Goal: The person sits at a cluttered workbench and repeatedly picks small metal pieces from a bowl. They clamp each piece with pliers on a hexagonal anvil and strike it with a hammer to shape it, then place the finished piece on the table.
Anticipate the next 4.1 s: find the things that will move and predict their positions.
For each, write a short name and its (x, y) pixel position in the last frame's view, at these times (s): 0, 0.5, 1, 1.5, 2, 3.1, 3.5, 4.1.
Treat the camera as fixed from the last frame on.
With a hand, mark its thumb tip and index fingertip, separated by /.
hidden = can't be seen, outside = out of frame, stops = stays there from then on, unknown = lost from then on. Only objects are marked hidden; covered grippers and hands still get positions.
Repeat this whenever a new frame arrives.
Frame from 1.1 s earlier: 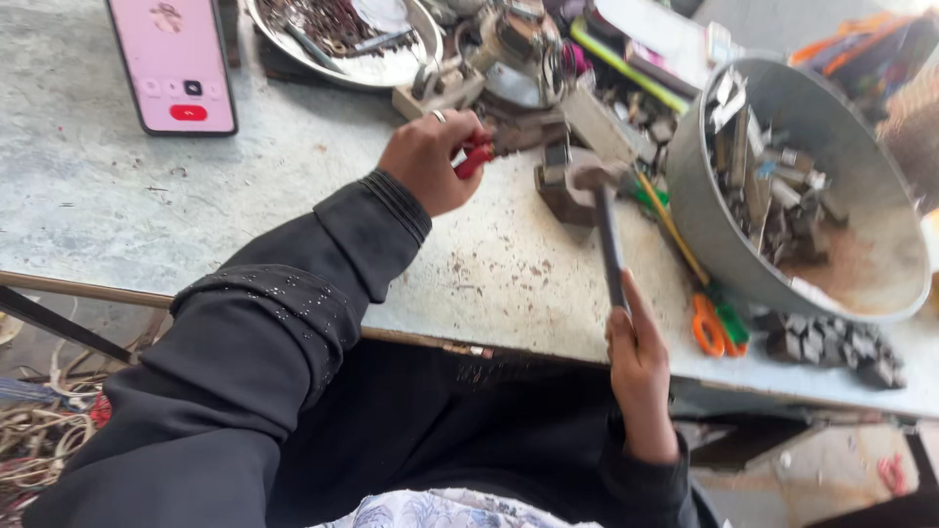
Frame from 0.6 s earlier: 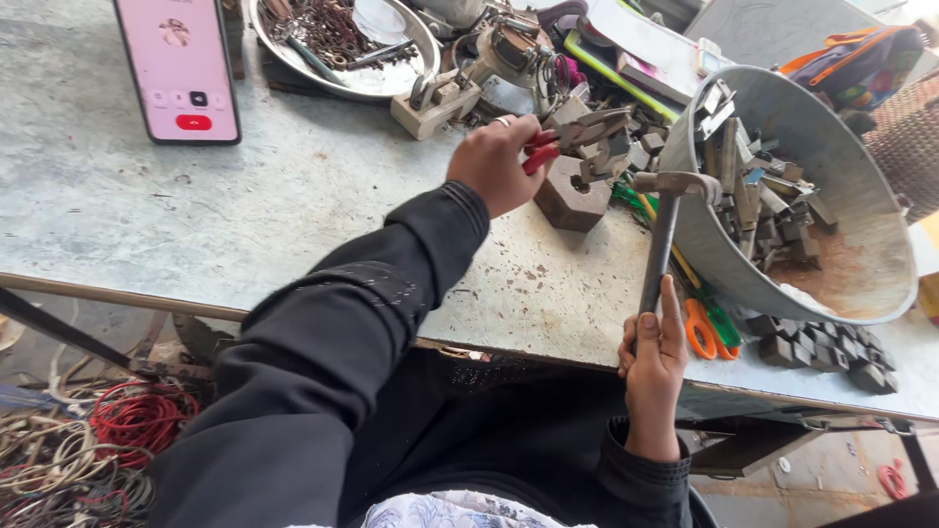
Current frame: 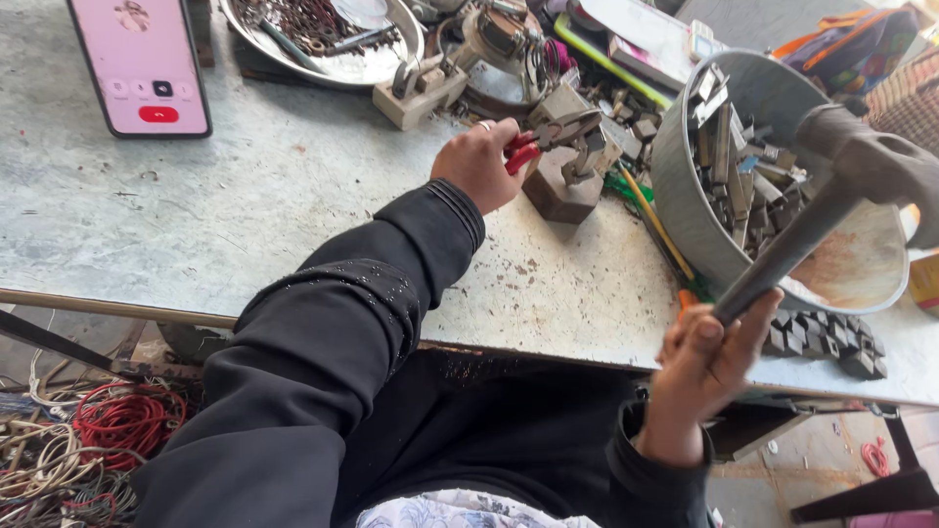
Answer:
red-handled pliers: (537, 141) (534, 145) (507, 115) (496, 100) (507, 112) (495, 122) (500, 121) (504, 118)
claw hammer: (785, 252) (756, 225) (639, 239) hidden hidden (641, 253) (641, 253) hidden
small dark metal block: (577, 170) (582, 171) (580, 166) (580, 166) (589, 166) (838, 348) stops
thin silver metal bracket: (593, 144) (602, 148) (571, 109) (572, 85) (576, 107) (563, 117) (553, 125) (570, 113)
left hand: (527, 155)/(515, 144) (516, 162)/(509, 143) (502, 142)/(489, 133) (503, 133)/(484, 132) (512, 144)/(493, 140) (502, 153)/(482, 148) (509, 150)/(486, 141) (510, 151)/(490, 126)
right hand: (704, 322)/(753, 291) (701, 301)/(743, 261) (639, 285)/(648, 252) (591, 222)/(612, 181) (579, 186)/(593, 173) (808, 375)/(872, 371) (693, 207)/(717, 189) (576, 139)/(584, 134)

